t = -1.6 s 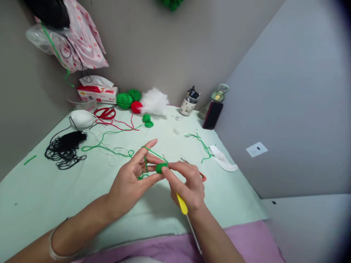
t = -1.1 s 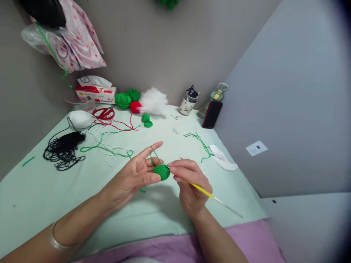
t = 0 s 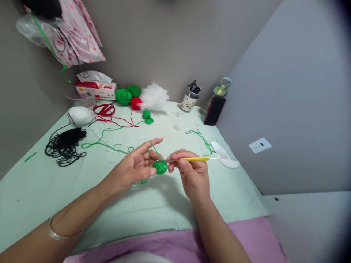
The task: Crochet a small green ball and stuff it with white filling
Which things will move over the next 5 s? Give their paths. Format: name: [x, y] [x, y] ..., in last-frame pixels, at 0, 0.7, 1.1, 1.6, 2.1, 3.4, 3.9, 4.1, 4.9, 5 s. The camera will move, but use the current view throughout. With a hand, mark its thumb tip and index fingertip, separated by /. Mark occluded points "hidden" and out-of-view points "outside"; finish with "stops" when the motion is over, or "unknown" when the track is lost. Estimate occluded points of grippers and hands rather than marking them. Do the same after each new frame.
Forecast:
small green crocheted ball: [160, 167] [164, 170] [161, 171] [158, 174] [157, 172] [151, 168] [155, 157] [159, 163] [160, 166] [157, 165]
yellow-handled crochet hook: [195, 159] [194, 167] [199, 157] [198, 158] [197, 159] [168, 164] [175, 192] [174, 205] [200, 183] [199, 178]
left hand: [158, 168]/[162, 139] [168, 177]/[163, 140] [165, 176]/[164, 141] [161, 177]/[166, 146] [158, 176]/[166, 147] [153, 170]/[160, 155] [158, 158]/[153, 138] [158, 164]/[155, 141] [161, 166]/[163, 141] [160, 166]/[161, 139]
right hand: [179, 159]/[172, 158] [174, 164]/[168, 163] [183, 160]/[175, 164] [183, 163]/[174, 167] [180, 163]/[171, 168] [157, 168]/[151, 170] [165, 168]/[153, 164] [166, 172]/[153, 169] [174, 169]/[167, 167] [175, 167]/[168, 166]

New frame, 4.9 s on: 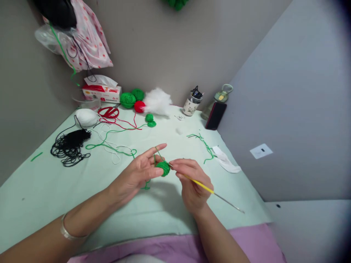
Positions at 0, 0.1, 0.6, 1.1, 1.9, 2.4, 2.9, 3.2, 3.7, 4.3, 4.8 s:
small green crocheted ball: [163, 169] [161, 168] [153, 172] [157, 172] [162, 172] [159, 172] [158, 174] [156, 174] [161, 165] [165, 172] [159, 167]
yellow-handled crochet hook: [203, 186] [203, 182] [196, 163] [193, 162] [195, 168] [193, 159] [187, 165] [176, 170] [176, 200] [195, 200] [200, 167]
left hand: [165, 169]/[166, 145] [164, 169]/[164, 143] [156, 178]/[169, 155] [157, 167]/[171, 153] [165, 179]/[173, 153] [161, 177]/[170, 152] [159, 177]/[165, 173] [157, 176]/[166, 166] [164, 169]/[167, 151] [167, 170]/[173, 152] [163, 170]/[168, 151]
right hand: [178, 172]/[172, 170] [178, 171]/[172, 169] [181, 164]/[176, 166] [180, 164]/[175, 163] [175, 167]/[170, 166] [180, 162]/[174, 164] [172, 170]/[164, 173] [164, 173]/[157, 175] [169, 174]/[156, 171] [175, 177]/[168, 175] [181, 165]/[177, 165]

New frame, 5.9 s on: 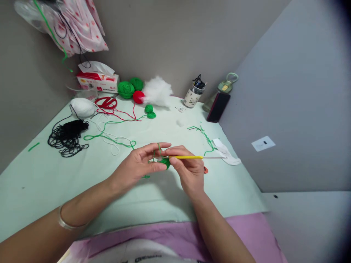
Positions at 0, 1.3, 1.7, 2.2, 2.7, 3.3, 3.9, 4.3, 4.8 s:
small green crocheted ball: [165, 163] [165, 165] [166, 168] [168, 166] [160, 158] [158, 156] [155, 160] stops
yellow-handled crochet hook: [189, 157] [182, 150] [185, 153] [183, 152] [179, 149] [178, 152] [176, 154] stops
left hand: [169, 166]/[171, 146] [165, 157]/[174, 145] [165, 157]/[170, 143] [167, 162]/[172, 144] [164, 160]/[164, 141] [161, 155]/[161, 151] [160, 163]/[161, 152] [161, 161]/[159, 157] [161, 164]/[163, 158]
right hand: [169, 158]/[165, 153] [168, 152]/[167, 157] [168, 158]/[169, 160] [170, 156]/[169, 158] [164, 151]/[166, 155] [162, 150]/[164, 155] [158, 154]/[161, 159] [158, 154]/[161, 160] [156, 154]/[158, 162]

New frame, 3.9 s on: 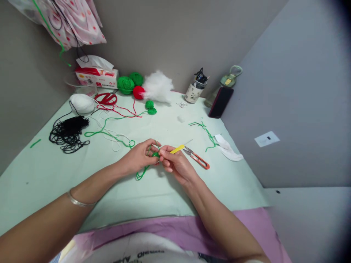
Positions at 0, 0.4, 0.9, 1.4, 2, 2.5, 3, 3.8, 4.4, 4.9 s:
small green crocheted ball: [156, 156] [156, 156] [156, 157] [159, 168] [163, 160] [175, 164] [178, 163] [166, 149] [164, 153] [163, 152]
yellow-handled crochet hook: [177, 150] [177, 150] [175, 151] [177, 152] [182, 164] [193, 158] [196, 158] [185, 162] [190, 165] [192, 160]
left hand: [162, 159]/[162, 148] [162, 157]/[160, 153] [162, 160]/[164, 154] [163, 164]/[175, 149] [164, 152]/[170, 141] [110, 112]/[115, 113] [156, 127]/[148, 148] [168, 147]/[170, 133] [168, 156]/[170, 138] [164, 153]/[165, 130]
right hand: [159, 150]/[162, 155] [159, 150]/[162, 156] [157, 150]/[159, 158] [163, 151]/[159, 154] [164, 162]/[165, 155] [183, 161]/[177, 156] [185, 161]/[180, 155] [169, 152]/[166, 147] stops

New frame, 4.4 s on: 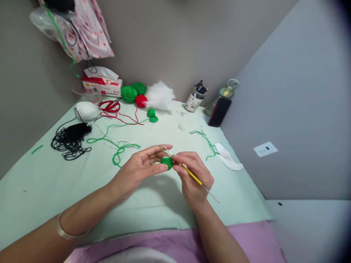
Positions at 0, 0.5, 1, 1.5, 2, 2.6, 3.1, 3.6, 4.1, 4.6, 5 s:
small green crocheted ball: [167, 163] [165, 162] [167, 166] [165, 167] [162, 166] [164, 159] [165, 163] [159, 163] [166, 167] [164, 169] [167, 167]
yellow-handled crochet hook: [192, 175] [195, 171] [198, 168] [199, 155] [200, 159] [181, 197] [205, 175] [203, 158] [199, 164] [199, 154] [199, 170]
left hand: [170, 166]/[173, 147] [167, 163]/[168, 140] [170, 169]/[171, 144] [170, 171]/[173, 148] [166, 169]/[171, 149] [166, 160]/[165, 145] [168, 164]/[171, 147] [164, 168]/[169, 150] [166, 162]/[174, 149] [166, 163]/[176, 152] [170, 171]/[174, 151]
right hand: [174, 164]/[172, 157] [173, 163]/[170, 158] [174, 162]/[171, 161] [187, 155]/[179, 159] [183, 159]/[173, 162] [171, 169]/[160, 167] [179, 165]/[175, 162] [188, 157]/[182, 160] [180, 163]/[176, 161] [188, 155]/[183, 159] [175, 163]/[169, 163]

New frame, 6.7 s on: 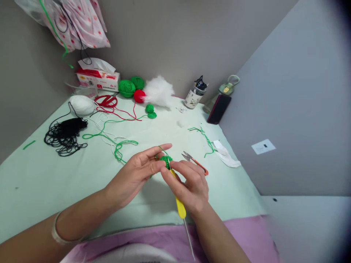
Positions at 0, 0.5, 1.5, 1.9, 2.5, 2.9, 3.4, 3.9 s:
small green crocheted ball: [166, 161] [162, 162] [158, 165] [163, 161] [164, 168] [162, 164] [159, 164] [160, 161]
yellow-handled crochet hook: [180, 205] [205, 177] [201, 156] [200, 153] [196, 157] [198, 156] [199, 158] [201, 172]
left hand: [168, 159]/[172, 145] [166, 162]/[170, 142] [160, 154]/[174, 151] [165, 161]/[173, 147] [172, 175]/[174, 150] [169, 172]/[172, 149] [168, 171]/[173, 152] [165, 164]/[167, 143]
right hand: [170, 170]/[161, 170] [180, 166]/[176, 162] [185, 155]/[179, 156] [189, 153]/[183, 154] [179, 158]/[173, 158] [181, 158]/[174, 157] [181, 160]/[173, 163] [176, 166]/[168, 167]

